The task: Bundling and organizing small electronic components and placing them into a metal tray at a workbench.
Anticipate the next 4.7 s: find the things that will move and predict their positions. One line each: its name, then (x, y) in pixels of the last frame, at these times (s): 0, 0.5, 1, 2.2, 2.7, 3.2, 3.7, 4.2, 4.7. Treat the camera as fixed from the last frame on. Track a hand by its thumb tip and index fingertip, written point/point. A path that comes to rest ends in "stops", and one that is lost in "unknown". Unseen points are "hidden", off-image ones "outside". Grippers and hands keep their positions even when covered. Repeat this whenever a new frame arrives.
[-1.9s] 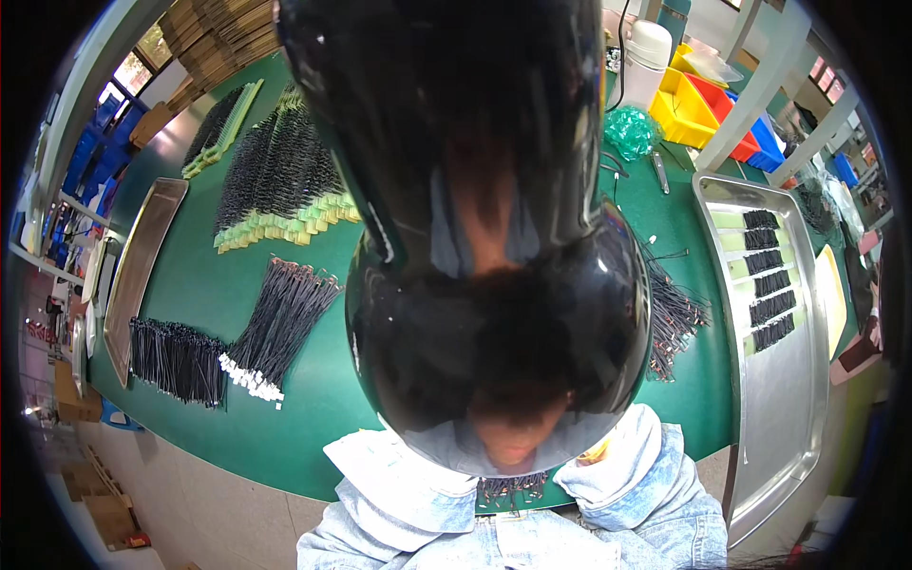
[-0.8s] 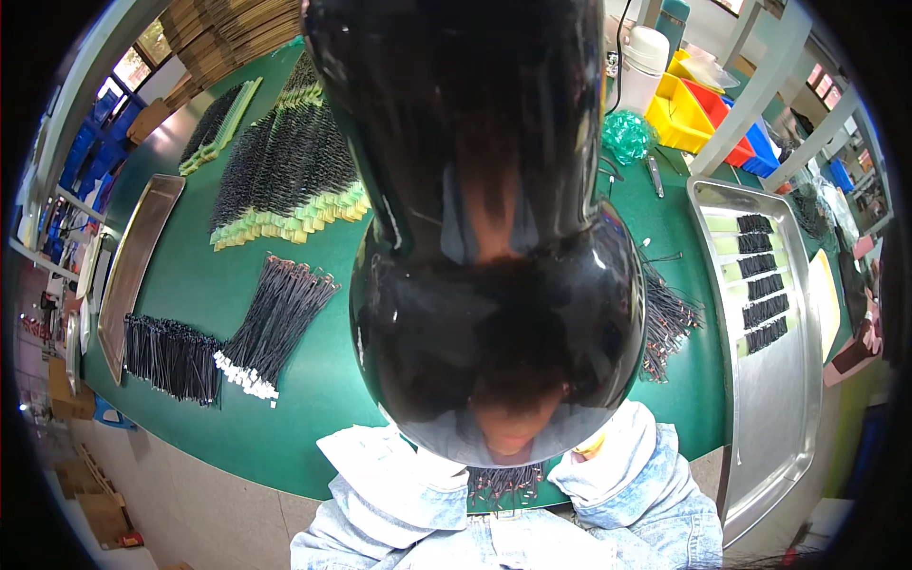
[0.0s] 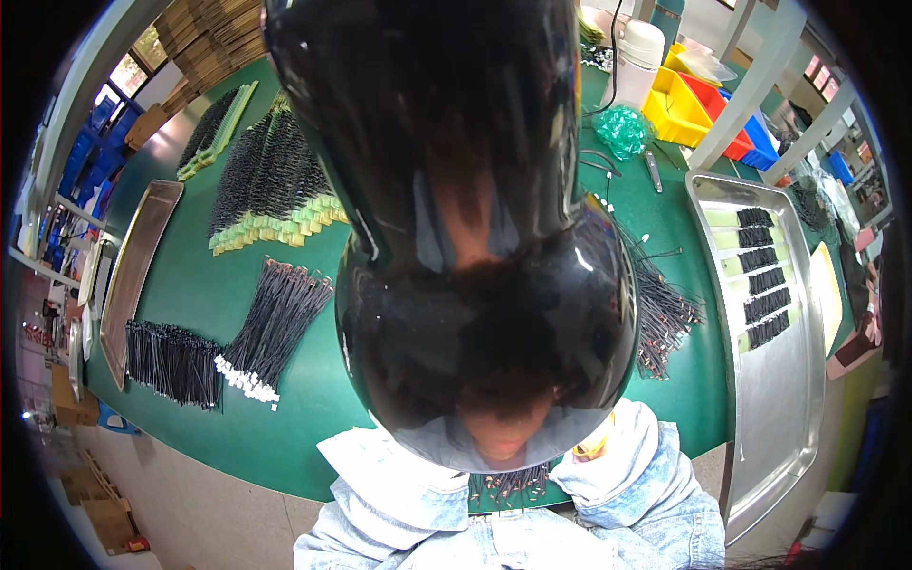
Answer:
bundle of black wires with white connectors: (510, 482) (509, 483) (516, 478) (502, 478) (508, 476) (506, 474) (509, 474) (510, 463) (502, 459)
left hand: (383, 297)/(450, 250) (370, 308)/(444, 248) (409, 314)/(464, 247) unknown
right hand: (515, 378)/(512, 330) (517, 370)/(515, 316) (527, 364)/(520, 331) (539, 351)/(526, 316) (530, 356)/(527, 321) (522, 367)/(519, 335) (524, 371)/(521, 338) (506, 364)/(519, 329) (501, 351)/(502, 330)

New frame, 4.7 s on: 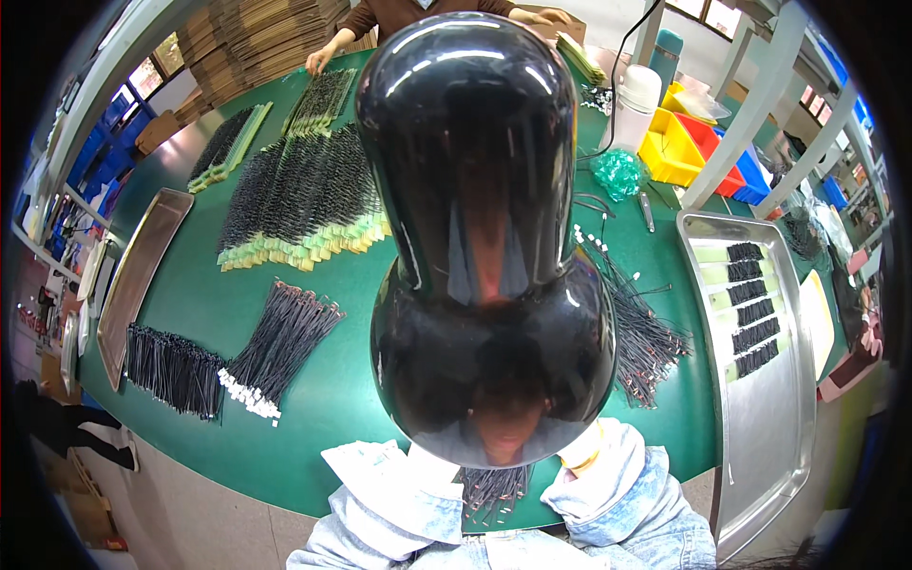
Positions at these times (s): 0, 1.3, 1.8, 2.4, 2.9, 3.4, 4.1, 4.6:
bundle of black wires with white connectors: (494, 480) (504, 484) (504, 485) (502, 479) (505, 481) (503, 482) (505, 482) (509, 461)
left hand: (429, 325)/(490, 279) (477, 358)/(512, 324) (485, 374)/(515, 342) (486, 388)/(509, 359) (502, 387)/(521, 360) (505, 394)/(520, 367) (506, 405)/(517, 381) (519, 424)/(526, 399)
right hand: (495, 381)/(497, 362) (513, 401)/(513, 382) (511, 404)/(511, 387) (489, 390)/(490, 379) (507, 391)/(510, 374) (514, 392)/(516, 369) (479, 409)/(489, 377) (506, 397)/(513, 365)

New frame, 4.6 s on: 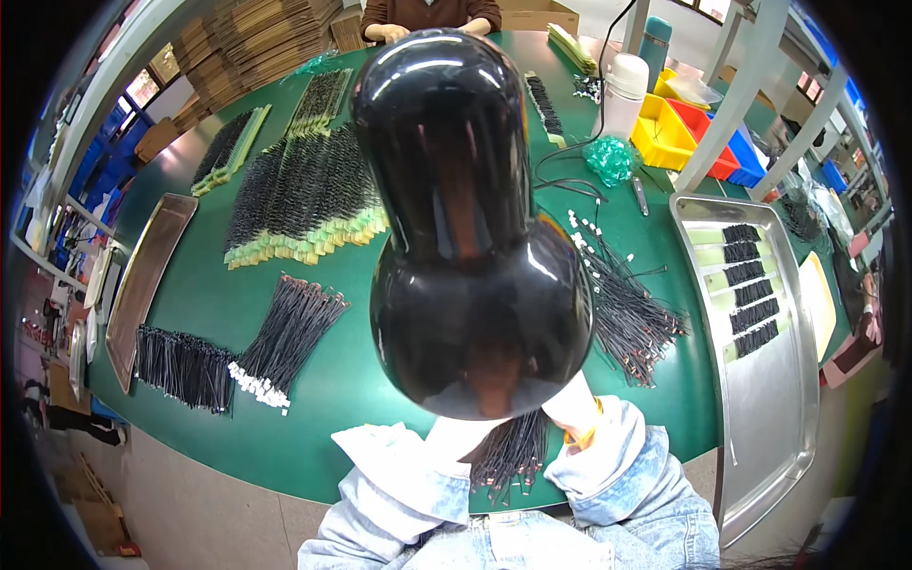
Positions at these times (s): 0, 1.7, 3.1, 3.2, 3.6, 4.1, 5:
bundle of black wires with white connectors: (510, 442) (446, 454) (479, 457) (478, 460) (474, 478) (478, 481) (482, 481)
left hand: (519, 405)/(525, 381) (481, 447)/(497, 426) (486, 419)/(512, 433) (488, 418)/(513, 428) (497, 428)/(504, 411) (497, 432)/(512, 425) (492, 430)/(509, 449)
right hand: (505, 379)/(510, 347) (457, 436)/(420, 411) (501, 393)/(497, 371) (508, 393)/(501, 369) (501, 388)/(500, 360) (504, 389)/(498, 375) (494, 398)/(500, 363)

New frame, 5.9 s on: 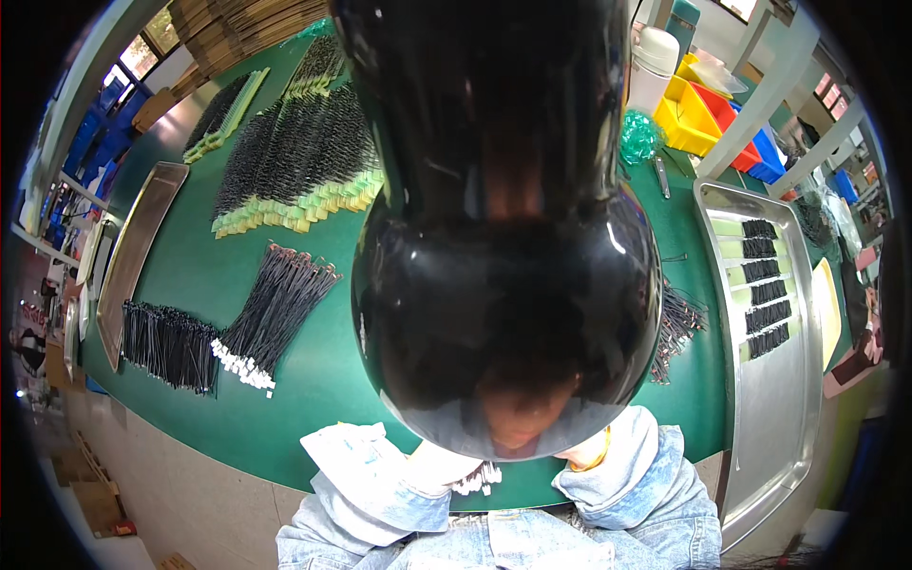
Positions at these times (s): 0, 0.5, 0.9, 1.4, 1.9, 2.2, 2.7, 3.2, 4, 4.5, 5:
bundle of black wires with white connectors: (480, 470) (497, 460) (495, 469) (496, 470) (508, 467) (428, 327) (309, 320) (307, 333) stops
loose bunch of black wires with white connectors: (675, 321) (675, 321) (675, 321) (675, 321) (675, 321) (675, 321) (675, 321) (675, 321) (672, 322) (669, 337) (656, 334)
left hand: (528, 415)/(536, 445) (528, 407)/(538, 413) (536, 412)/(539, 412) (574, 404)/(577, 403) (543, 429)/(545, 432) (456, 379)/(463, 399) (321, 365)/(289, 322) (454, 410)/(442, 373) (489, 412)/(489, 390) (488, 417)/(488, 397) (488, 417)/(489, 400)
right hand: (486, 415)/(470, 376) (518, 386)/(498, 383) (504, 379)/(493, 350) (514, 387)/(499, 361) (528, 396)/(514, 353) (565, 380)/(529, 347) (530, 359)/(509, 350) (640, 279)/(639, 247) (590, 309)/(575, 289) (652, 349)/(655, 311) (620, 291)/(630, 258)

